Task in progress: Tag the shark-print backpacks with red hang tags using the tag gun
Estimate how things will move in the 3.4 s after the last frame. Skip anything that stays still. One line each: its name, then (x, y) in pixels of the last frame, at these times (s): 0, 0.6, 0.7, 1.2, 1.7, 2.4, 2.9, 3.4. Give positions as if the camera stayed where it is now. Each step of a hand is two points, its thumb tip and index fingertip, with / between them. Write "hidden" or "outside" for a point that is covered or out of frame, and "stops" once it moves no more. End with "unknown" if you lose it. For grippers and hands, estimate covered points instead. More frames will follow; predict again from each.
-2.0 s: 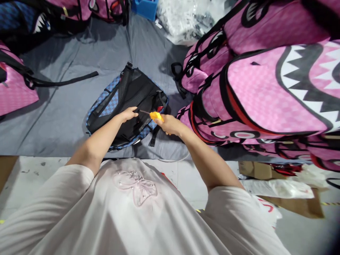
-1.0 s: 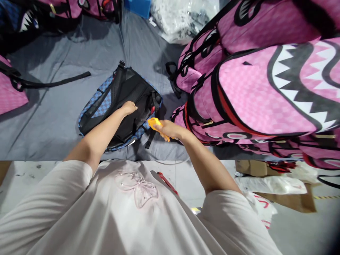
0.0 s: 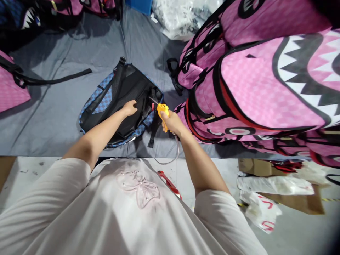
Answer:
yellow gun tool with hose: (163, 111) (167, 115) (155, 133) (137, 146) (118, 162) (121, 146) (125, 150) hidden
left hand: (135, 110)/(137, 107) (121, 123)/(121, 119) (119, 120)/(120, 117) (123, 123)/(121, 119) (86, 109)/(86, 110) (94, 103)/(103, 111) (88, 102)/(103, 112) (86, 99)/(103, 109)
right hand: (157, 113)/(157, 118) (161, 120)/(162, 124) (154, 133)/(157, 137) (138, 145)/(140, 147) (114, 167)/(121, 168) (117, 151)/(126, 149) (121, 155)/(128, 153) unknown

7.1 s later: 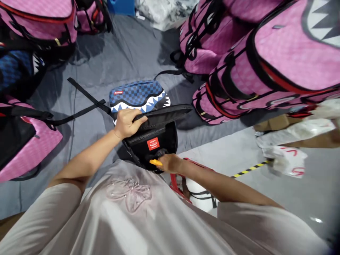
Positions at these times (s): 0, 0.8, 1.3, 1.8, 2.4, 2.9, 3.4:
yellow gun tool with hose: (156, 163) hidden hidden (159, 172) (163, 155) (153, 145) (156, 140)
blue checkered shark backpack: (146, 120) (140, 121) (131, 123) (129, 127) (136, 125) (144, 118) (142, 119)
left hand: (147, 117)/(141, 120) (128, 126)/(127, 132) (123, 118)/(121, 127) (127, 118)/(124, 127) (136, 116)/(130, 123) (136, 108)/(129, 114) (141, 118)/(135, 119)

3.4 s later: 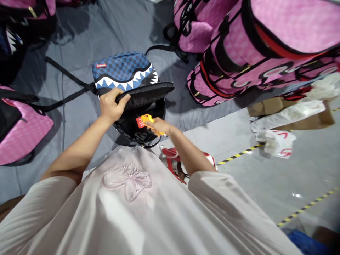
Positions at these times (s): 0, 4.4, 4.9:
yellow gun tool with hose: (148, 120) hidden (184, 117)
blue checkered shark backpack: (131, 96) (137, 15) (137, 15)
blue checkered shark backpack: (8, 44) (51, 88) (99, 103)
left hand: (129, 94)/(123, 96) (81, 82)/(88, 86) unknown

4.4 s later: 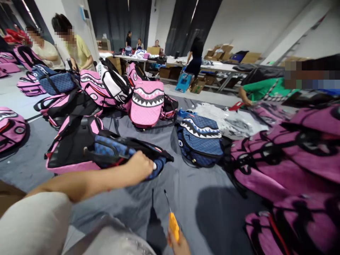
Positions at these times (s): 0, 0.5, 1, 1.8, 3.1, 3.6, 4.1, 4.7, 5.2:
yellow gun tool with hose: hidden outside (186, 208) (161, 211) (228, 242) outside outside outside outside
blue checkered shark backpack: (127, 154) (142, 179) (156, 203) (152, 203) (156, 198) (156, 194) (154, 190) stops

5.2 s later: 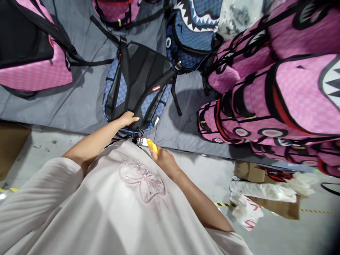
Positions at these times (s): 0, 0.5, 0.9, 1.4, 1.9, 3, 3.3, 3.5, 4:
yellow gun tool with hose: (152, 147) (152, 150) (151, 151) (150, 149) (150, 144) (154, 141) (153, 146) (145, 152) (148, 150)
left hand: (139, 121)/(134, 120) (137, 121)/(133, 121) (138, 122)/(134, 122) (140, 123)/(135, 121) (140, 124)/(135, 123) (144, 117)/(140, 118) (139, 124)/(137, 121) (137, 125)/(132, 122) (135, 125)/(132, 122)
right hand: (150, 150)/(152, 150) (149, 154)/(152, 154) (150, 153)/(151, 155) (148, 151)/(148, 155) (149, 145)/(149, 149) (151, 139)/(153, 147) (149, 147)/(150, 155) (145, 152)/(145, 157) (146, 152)/(146, 156)

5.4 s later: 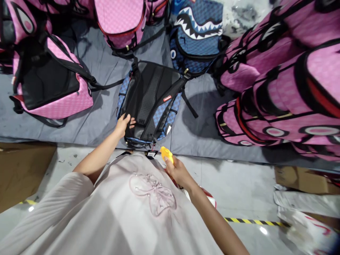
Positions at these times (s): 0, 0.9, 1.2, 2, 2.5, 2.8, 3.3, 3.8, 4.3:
yellow gun tool with hose: (167, 154) (166, 160) (168, 158) (155, 139) (160, 137) (161, 136) (164, 140) (165, 144) (171, 161)
blue checkered shark backpack: (150, 103) (147, 100) (150, 99) (147, 100) (150, 94) (152, 93) (152, 95) stops
left hand: (132, 114)/(130, 111) (147, 116)/(149, 119) (160, 129)/(160, 120) (118, 113)/(124, 113) (121, 107)/(128, 112) (124, 102)/(133, 107) (120, 103)/(134, 108) (120, 103)/(135, 108) (136, 127)/(137, 122)
right hand: (163, 157)/(163, 163) (163, 164)/(159, 163) (167, 161)/(165, 162) (154, 144)/(161, 140) (157, 141)/(163, 138) (159, 139)/(165, 137) (163, 144)/(168, 142) (163, 147)/(167, 146) (168, 162)/(168, 164)

